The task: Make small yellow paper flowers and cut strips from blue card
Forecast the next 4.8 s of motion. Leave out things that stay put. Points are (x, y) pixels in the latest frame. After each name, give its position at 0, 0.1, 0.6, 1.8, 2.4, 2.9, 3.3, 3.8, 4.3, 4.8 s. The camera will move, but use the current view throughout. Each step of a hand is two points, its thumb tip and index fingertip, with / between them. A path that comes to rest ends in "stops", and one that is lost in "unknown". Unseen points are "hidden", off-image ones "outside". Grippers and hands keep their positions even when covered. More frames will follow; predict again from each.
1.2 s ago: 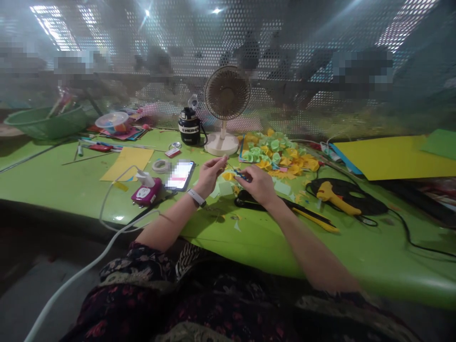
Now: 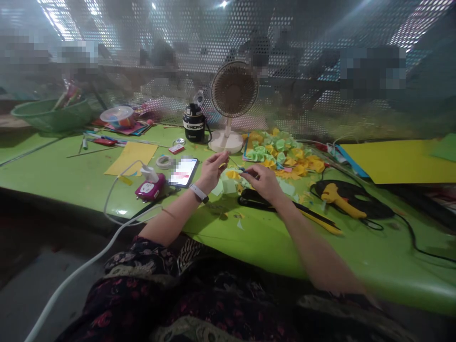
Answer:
dark blue pen-like tool: (247, 172) (250, 166) (254, 172) (266, 165) hidden hidden hidden (253, 171) stops
thin rolled paper strip: (232, 162) (222, 160) (242, 175) (247, 169) (244, 165) (245, 165) (244, 165) (241, 164) stops
left hand: (229, 151)/(226, 154) (227, 150)/(225, 152) (242, 178)/(236, 180) (246, 170)/(244, 170) (243, 166)/(240, 164) (243, 166)/(241, 165) (243, 166)/(241, 165) (239, 162)/(236, 164) (240, 162)/(238, 162) (239, 161)/(233, 163)
right hand: (239, 172)/(245, 175) (244, 168)/(248, 171) (245, 179)/(243, 173) (250, 160)/(257, 165) (246, 166)/(249, 177) (248, 165)/(246, 177) (247, 167)/(246, 178) (242, 170)/(243, 168) stops

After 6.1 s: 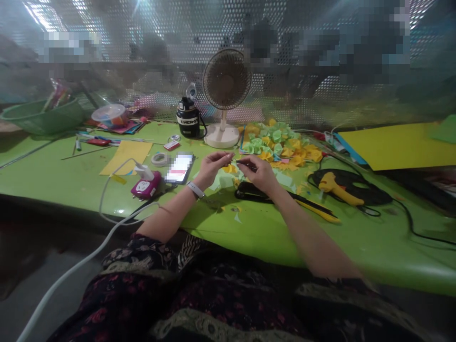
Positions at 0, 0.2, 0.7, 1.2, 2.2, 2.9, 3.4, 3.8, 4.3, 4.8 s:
dark blue pen-like tool: (248, 164) (248, 163) (249, 163) (250, 163) (250, 165) (248, 165) (256, 161) (264, 161) hidden hidden
thin rolled paper strip: (234, 158) (235, 156) (234, 155) (235, 154) (236, 156) (236, 155) (228, 152) (226, 164) (236, 166) hidden
left hand: (234, 155)/(230, 157) (233, 154)/(228, 158) (233, 155)/(231, 155) (233, 155)/(231, 153) (236, 158)/(232, 157) (234, 155)/(230, 155) (230, 150)/(226, 152) (241, 167)/(238, 166) (240, 169)/(236, 170) (224, 170)/(218, 171)
right hand: (237, 164)/(238, 164) (237, 163)/(239, 163) (237, 163)/(238, 162) (240, 161)/(238, 161) (240, 163)/(237, 162) (239, 164)/(243, 166) (247, 162)/(250, 163) (255, 163)/(258, 164) (240, 168)/(235, 167) (245, 163)/(241, 162)

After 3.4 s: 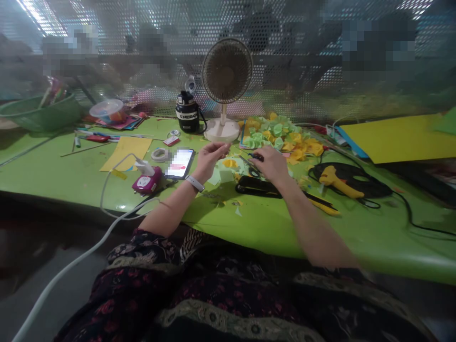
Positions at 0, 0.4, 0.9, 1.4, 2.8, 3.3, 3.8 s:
dark blue pen-like tool: (256, 156) (264, 155) hidden hidden hidden (271, 160) (271, 160)
thin rolled paper strip: (228, 146) (226, 159) (236, 161) hidden hidden hidden hidden
left hand: (230, 145)/(226, 147) (242, 161)/(238, 161) (240, 164)/(237, 165) (224, 165)/(219, 166) (224, 165)/(224, 161) (223, 159)/(222, 159) (224, 158)/(223, 158)
right hand: (247, 157)/(251, 158) (255, 158)/(259, 158) (241, 163)/(236, 162) (246, 157)/(241, 157) (243, 162)/(238, 163) (222, 191)/(221, 195) (223, 191)/(224, 195)

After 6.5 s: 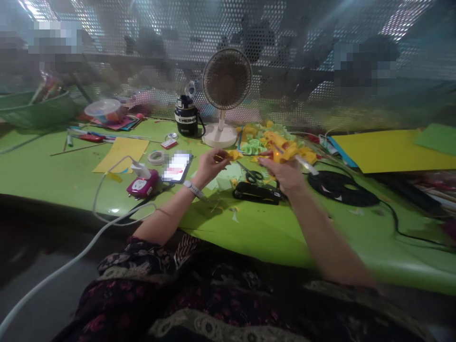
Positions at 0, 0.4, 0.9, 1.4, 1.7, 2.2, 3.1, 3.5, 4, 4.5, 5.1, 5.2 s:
yellow hot glue gun: (282, 150) (261, 158) (269, 156) (264, 159) (265, 159) (266, 158) (255, 171) stops
small yellow paper flower: (234, 155) (241, 161) (245, 161) (244, 163) (243, 163) (244, 162) (231, 151) stops
left hand: (233, 158)/(227, 158) (239, 165)/(235, 163) (242, 164)/(238, 161) (245, 167)/(239, 166) (246, 167)/(238, 166) (245, 166)/(238, 166) (236, 157)/(225, 158) stops
right hand: (258, 157)/(267, 156) (242, 163)/(251, 163) (248, 161)/(256, 163) (246, 164)/(254, 165) (248, 164)/(255, 164) (249, 163)/(255, 163) (242, 172)/(252, 176) (241, 172)/(255, 179) stops

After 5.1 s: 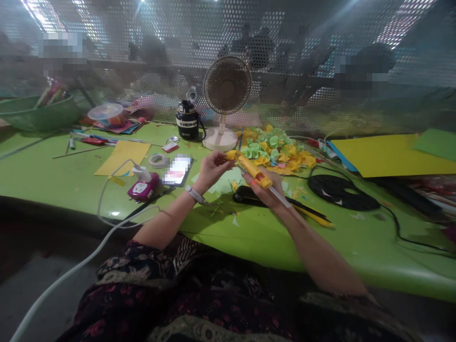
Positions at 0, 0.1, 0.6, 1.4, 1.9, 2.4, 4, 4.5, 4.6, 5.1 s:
yellow hot glue gun: (255, 173) (255, 173) (255, 173) (256, 174) (255, 174) (256, 173) hidden (324, 194) stops
small yellow paper flower: (232, 155) (232, 155) (232, 155) (232, 155) (233, 154) (232, 155) (230, 150) (240, 163) (242, 164) (245, 162)
left hand: (237, 162)/(227, 160) (237, 162)/(227, 160) (236, 162)/(227, 160) (236, 162)/(227, 160) (236, 163)/(227, 160) (235, 163)/(227, 160) (231, 155)/(223, 155) (238, 168)/(232, 166) (238, 168)/(232, 167) (223, 171)/(222, 160)

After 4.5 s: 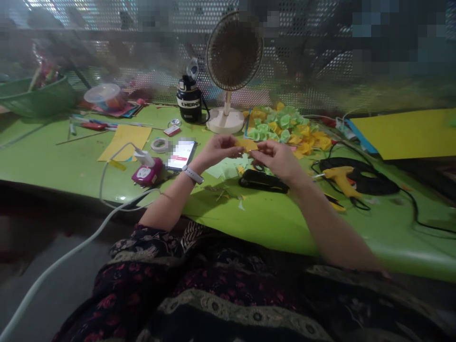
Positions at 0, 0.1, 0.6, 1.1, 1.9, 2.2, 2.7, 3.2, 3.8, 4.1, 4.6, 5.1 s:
small yellow paper flower: (247, 144) (249, 146) (252, 143) (247, 149) (246, 149) (245, 150) (242, 159) (240, 162) (239, 163) stops
left hand: (245, 151)/(239, 149) (245, 151)/(239, 149) (229, 155)/(227, 142) (220, 189)/(227, 185) (226, 177)/(227, 176) (233, 163)/(231, 161) (238, 162)/(233, 158) (236, 164)/(232, 161) stops
right hand: (247, 153)/(252, 149) (248, 152)/(254, 147) (257, 148)/(259, 151) (253, 152)/(256, 156) (254, 154)/(254, 157) (253, 155)/(251, 157) (244, 163)/(243, 165) (242, 164)/(239, 167) stops

